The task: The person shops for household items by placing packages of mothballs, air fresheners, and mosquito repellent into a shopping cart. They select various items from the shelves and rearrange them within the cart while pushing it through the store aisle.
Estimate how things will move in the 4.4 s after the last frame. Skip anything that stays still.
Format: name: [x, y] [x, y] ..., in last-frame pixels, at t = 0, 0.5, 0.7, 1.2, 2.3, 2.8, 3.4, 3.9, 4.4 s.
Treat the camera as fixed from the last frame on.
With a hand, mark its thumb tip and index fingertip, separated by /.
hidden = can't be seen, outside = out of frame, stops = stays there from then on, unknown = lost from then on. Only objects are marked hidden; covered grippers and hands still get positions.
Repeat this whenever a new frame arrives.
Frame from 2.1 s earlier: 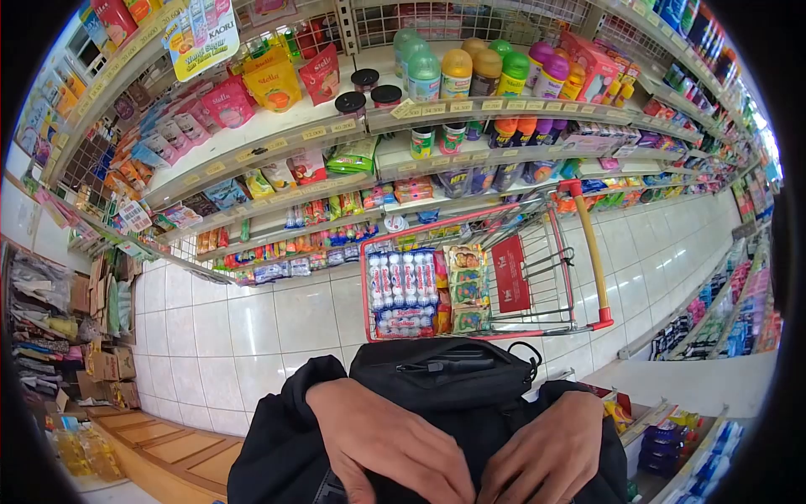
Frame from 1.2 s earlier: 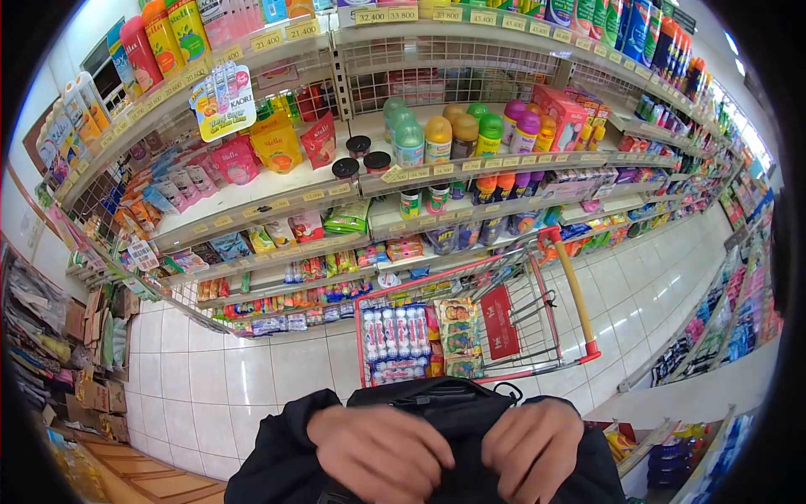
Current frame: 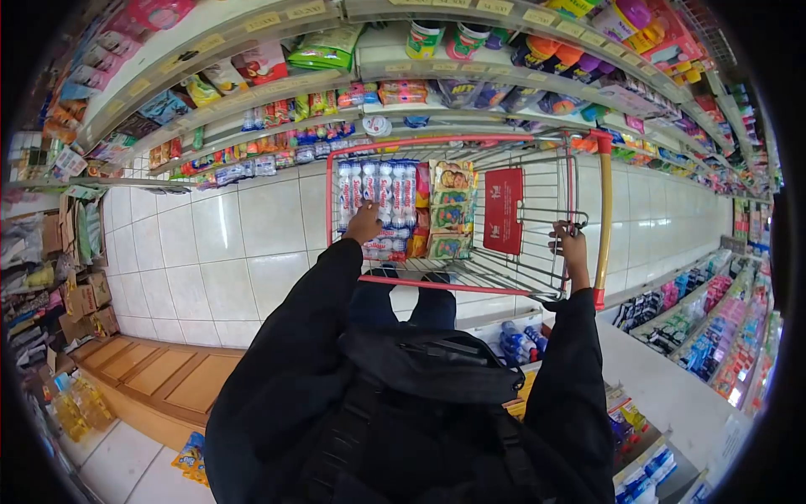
red-rimmed wire shopping cart: [463, 214] [463, 208] [466, 207] [475, 194] [474, 205] stops
orange pack of colored mothballs: [403, 97] [403, 97] [403, 97] [409, 94] [338, 222] [344, 250] [373, 215] [387, 244] [381, 245]
left hand: [378, 222]/[378, 203] [387, 211]/[379, 198] [397, 178]/[397, 168] [400, 110]/[403, 90] [344, 200]/[349, 210] [323, 224]/[351, 240] [376, 224]/[370, 204] [371, 246]/[382, 234] [367, 249]/[370, 237]

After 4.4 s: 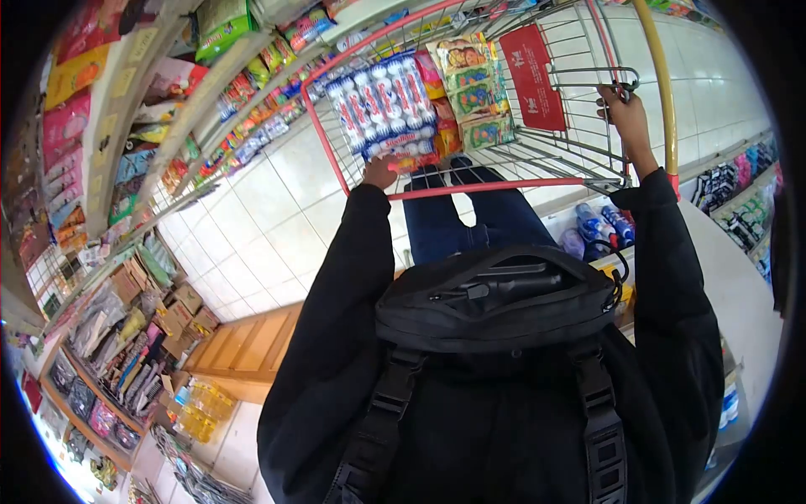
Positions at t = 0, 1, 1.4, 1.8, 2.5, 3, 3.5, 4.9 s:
red-rimmed wire shopping cart: [486, 101] [478, 100] [486, 95] [489, 93] stops
orange pack of colored mothballs: outside outside outside [349, 6] [317, 175] [321, 159] [335, 144] [413, 147]
left hand: [394, 173]/[394, 159] [319, 29]/[323, 20] [354, 14]/outside [348, 17]/[331, 0] [299, 169]/[321, 151] [307, 161]/[311, 137] [311, 139]/[330, 119] [405, 152]/[398, 142]
right hand: [601, 87]/[601, 93] [601, 72]/[606, 84] stops

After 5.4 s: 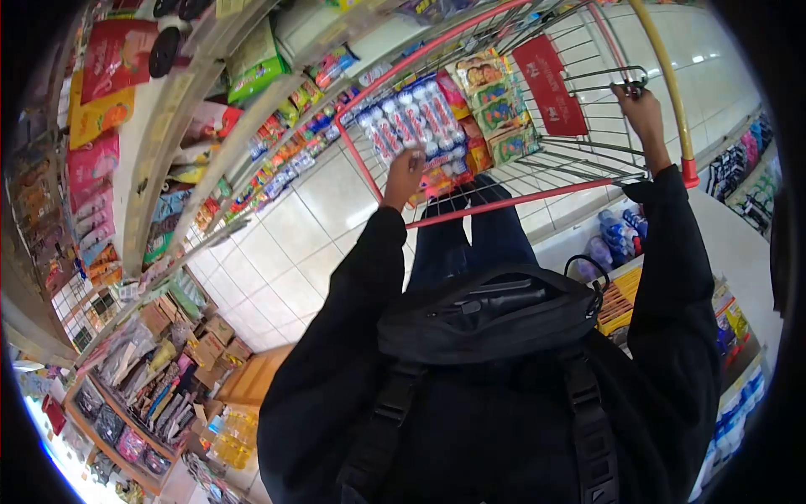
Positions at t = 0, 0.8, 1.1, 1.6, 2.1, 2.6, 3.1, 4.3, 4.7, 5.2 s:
red-rimmed wire shopping cart: [506, 108] [535, 101] [534, 99] [526, 113] [510, 107] [508, 109] [515, 112] [507, 115] stops
orange pack of colored mothballs: hidden [357, 34] [359, 33] [333, 92] [347, 194] [344, 192] [393, 154] [428, 174] [421, 173] [421, 170]
left hand: [423, 158]/[423, 153] [363, 37]/[354, 34] [369, 34]/[358, 31] [337, 109]/[330, 106] [317, 191]/[360, 192] [336, 190]/[348, 177] [400, 154]/[392, 138] [424, 184]/[422, 160] stops

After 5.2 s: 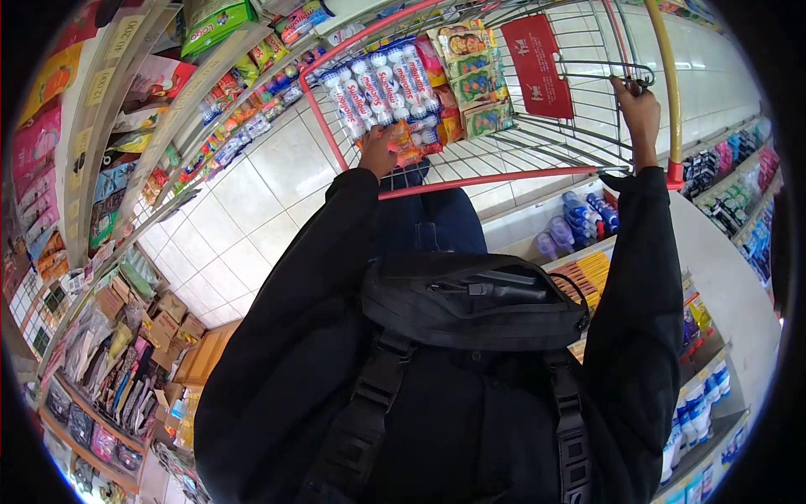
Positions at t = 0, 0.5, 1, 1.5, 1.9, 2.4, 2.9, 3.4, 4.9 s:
red-rimmed wire shopping cart: [485, 88] [489, 84] [491, 88] [495, 100] [497, 126] [439, 135] [394, 133] [419, 126] [452, 98]
orange pack of colored mothballs: hidden hidden hidden hidden hidden [285, 32] outside [300, 33] [398, 166]
left hand: [395, 154]/[395, 125] [404, 164]/[390, 125] [357, 163]/[317, 142] [368, 173]/[358, 166] [378, 183]/[364, 177] [354, 180]/[360, 185] [363, 171]/[357, 172] [362, 169]/[361, 171] [343, 179]/[362, 178]
right hand: [613, 78]/[630, 95] [612, 77]/[629, 95] [615, 76]/[630, 90] [613, 70]/[626, 83] [627, 96]/[648, 80] [332, 54]/[318, 48] outside [321, 31]/[310, 12] [412, 168]/[405, 154]

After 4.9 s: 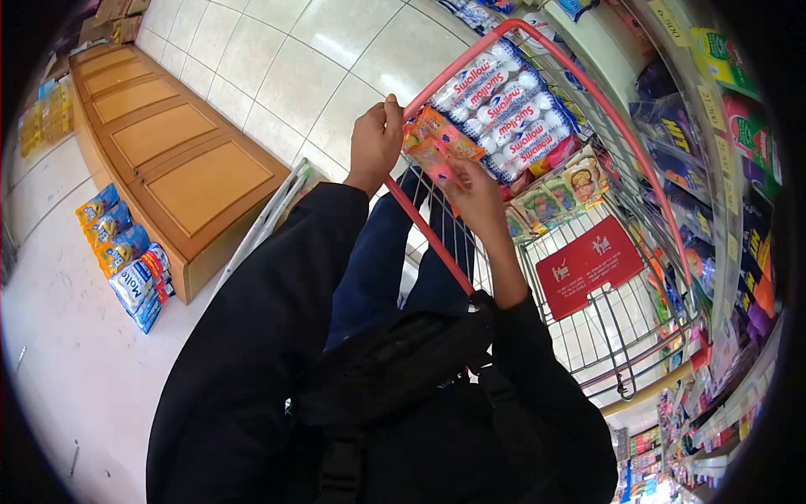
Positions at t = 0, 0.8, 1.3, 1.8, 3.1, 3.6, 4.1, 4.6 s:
red-rimmed wire shopping cart: [560, 214] [568, 210] [548, 208] [544, 205] [564, 218] [572, 222] [569, 215] [565, 211]
orange pack of colored mothballs: [435, 161] [428, 151] [417, 154] stops
orange pack of colored mothballs: hidden hidden [623, 20] [623, 23] [547, 137] [507, 153] [449, 144] [434, 136]
right hand: [441, 182]/[453, 163] [428, 157]/[432, 142] [591, 23]/[595, 14] [611, 23]/[629, 9] [557, 149]/[553, 128] [534, 161]/[511, 138] [446, 158]/[462, 139] [431, 150]/[444, 128]

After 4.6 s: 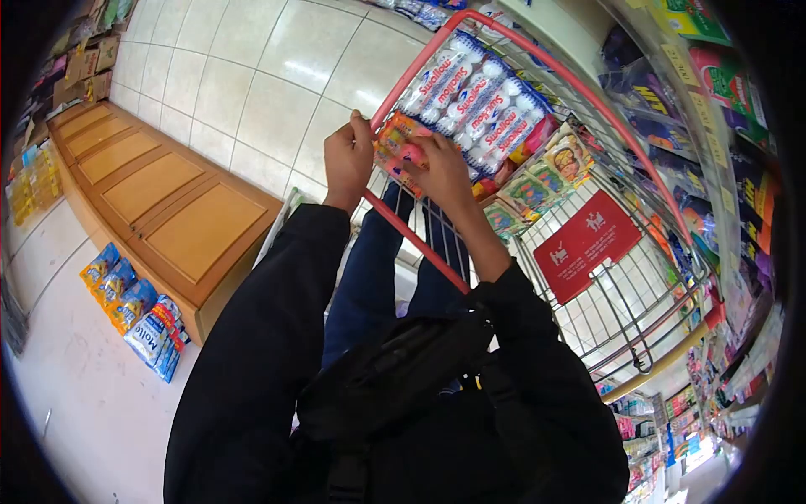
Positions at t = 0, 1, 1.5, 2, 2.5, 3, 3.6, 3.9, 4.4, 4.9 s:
red-rimmed wire shopping cart: [549, 199] [513, 183] [513, 175] [479, 176] [496, 185] [537, 209] [529, 212] [522, 210] [519, 196] [526, 194]
orange pack of colored mothballs: hidden hidden outside [586, 1] [510, 51] [466, 166] [438, 148] [410, 140] [411, 136] [420, 119]
left hand: [359, 112]/[372, 136] [344, 105]/[354, 133] [345, 107]/[357, 133] [343, 108]/[355, 131] [344, 106]/[357, 134] [353, 106]/[369, 131] [349, 112]/[370, 128] [349, 113]/[367, 137] [347, 110]/[363, 139] [357, 100]/[369, 127]
right hand: [407, 163]/[416, 139] outside outside outside [548, 58]/[544, 42] [487, 158]/[464, 145] [444, 147]/[450, 132] [416, 133]/[415, 123] [431, 122]/[431, 109] [420, 128]/[419, 105]

